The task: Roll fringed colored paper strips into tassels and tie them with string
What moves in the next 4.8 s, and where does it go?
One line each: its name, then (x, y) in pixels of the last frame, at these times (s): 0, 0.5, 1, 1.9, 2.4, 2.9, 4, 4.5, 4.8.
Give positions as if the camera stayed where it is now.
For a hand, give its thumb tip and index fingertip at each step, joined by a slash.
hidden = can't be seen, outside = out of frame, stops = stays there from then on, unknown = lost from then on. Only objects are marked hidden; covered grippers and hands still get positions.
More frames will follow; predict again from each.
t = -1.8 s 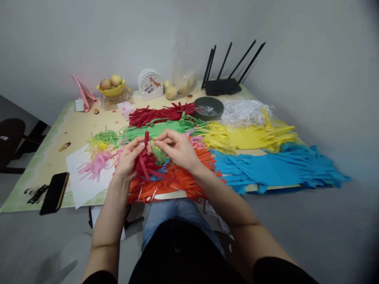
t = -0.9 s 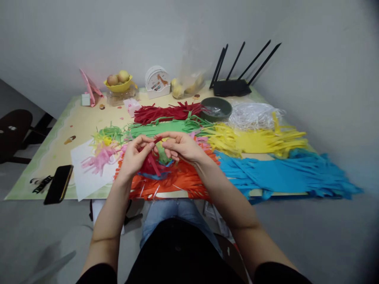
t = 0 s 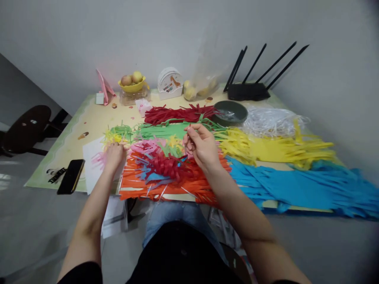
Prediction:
pink paper tassel: (102, 159) (156, 147) (163, 153) (168, 159) stops
yellow paper tassel: (113, 138) (113, 138) (113, 138) (113, 138) (111, 137) (128, 132) (170, 139) (173, 146) (160, 154)
thin threading needle: (189, 127) (165, 134) (167, 138) (170, 137) (189, 127) (173, 130) (174, 137) (179, 130) (191, 125)
left hand: (126, 148)/(124, 151) (154, 134)/(152, 134) (161, 137)/(161, 131) (170, 146)/(170, 144) (133, 132)/(132, 131) (127, 123)/(127, 119) (162, 140)/(166, 134) (168, 151)/(171, 150) (139, 126)/(137, 129)
right hand: (186, 129)/(187, 132) (166, 140)/(164, 140) (168, 140)/(166, 143) (168, 143)/(166, 136) (187, 130)/(189, 132) (174, 135)/(174, 136) (171, 140)/(166, 134) (179, 130)/(182, 132) (190, 124)/(192, 127)

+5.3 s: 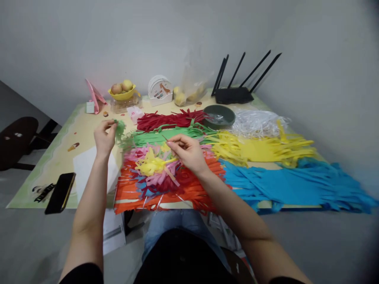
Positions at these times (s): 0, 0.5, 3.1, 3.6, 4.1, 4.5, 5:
green paper tassel: (121, 133) (152, 163) hidden hidden hidden hidden hidden
thin threading needle: (165, 138) (158, 144) hidden hidden hidden hidden hidden
white ribbon string: (172, 161) hidden (245, 137) (268, 103) (237, 172) (226, 168) (225, 171)
left hand: (118, 124)/(118, 124) (152, 143)/(153, 138) (248, 161)/(248, 136) (170, 104)/(160, 115) (209, 148)/(215, 139) (168, 194)/(168, 194) (157, 188)/(154, 191)
right hand: (166, 143)/(169, 145) (159, 148)/(161, 153) unknown

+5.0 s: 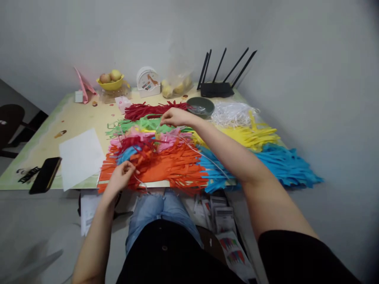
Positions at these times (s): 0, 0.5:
dark red paper tassel: (134, 144) (128, 138)
multicolored tassel garland: (136, 148) (145, 147)
white ribbon string: (195, 151) (193, 159)
left hand: (136, 167)/(134, 171) (87, 127)/(90, 133)
right hand: (162, 124)/(162, 127) (155, 100)/(159, 108)

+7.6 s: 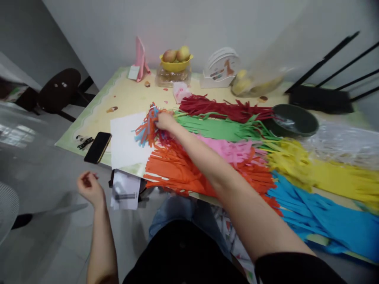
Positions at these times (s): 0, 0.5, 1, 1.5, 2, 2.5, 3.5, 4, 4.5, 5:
white cardboard packaging envelope: (126, 190) (126, 189) (47, 227) (218, 189) (230, 202) (222, 209) (216, 200) (222, 199) (212, 197) (225, 211)
left hand: (94, 173)/(93, 168) (119, 190)/(113, 191) (54, 246)/(51, 250) (184, 190)/(173, 172) (210, 170)/(198, 176) (209, 187)/(183, 192) (194, 182)/(190, 168) (202, 188)/(191, 170) unknown
right hand: (155, 124)/(156, 120) (167, 139)/(164, 116) (159, 199)/(155, 182) (239, 201)/(221, 189) (247, 208)/(227, 200) (236, 217)/(218, 203) (254, 194)/(223, 190) (263, 209)/(228, 186) (254, 209)/(226, 199) (253, 198)/(230, 191)

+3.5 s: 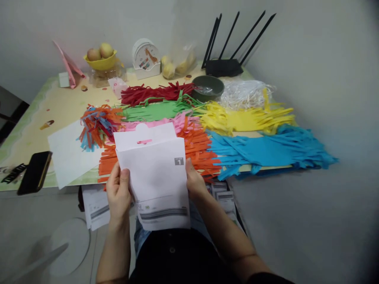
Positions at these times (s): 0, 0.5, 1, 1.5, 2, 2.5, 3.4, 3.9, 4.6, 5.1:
white cardboard packaging envelope: (155, 177) (155, 173) (153, 175) (155, 182) (154, 173) (145, 171) (149, 152) (155, 180) (157, 182) (159, 187)
left hand: (127, 167)/(126, 157) (137, 170)/(126, 158) unknown
right hand: (183, 158)/(167, 165) (181, 166)/(164, 159) (179, 170)/(166, 172) (175, 161)/(166, 163) (178, 148)/(176, 160) (168, 161)/(164, 166) (176, 157)/(176, 151) (175, 153)/(179, 146) (179, 153)/(182, 150) (178, 158)/(178, 153)

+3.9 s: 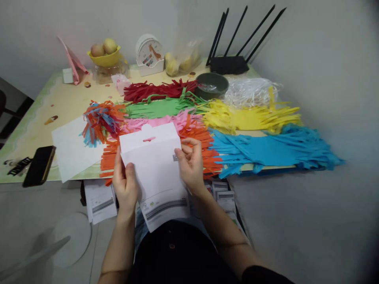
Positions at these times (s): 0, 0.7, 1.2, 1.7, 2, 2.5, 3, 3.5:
white cardboard packaging envelope: (156, 175) (157, 177) (159, 182) (164, 194) (160, 197) (163, 198) (165, 198) (165, 194)
left hand: (130, 161)/(124, 149) (130, 163)/(124, 167) (129, 162)/(126, 164) (126, 170)/(136, 173) (149, 168)/(147, 166) (158, 172)/(152, 170) (159, 171)/(157, 164) (157, 163)/(154, 169)
right hand: (176, 150)/(180, 143) (180, 149)/(183, 146) (179, 154)/(180, 149) (183, 159)/(174, 168) (170, 165)/(163, 165) (173, 164)/(166, 163) (163, 165)/(159, 162) unknown

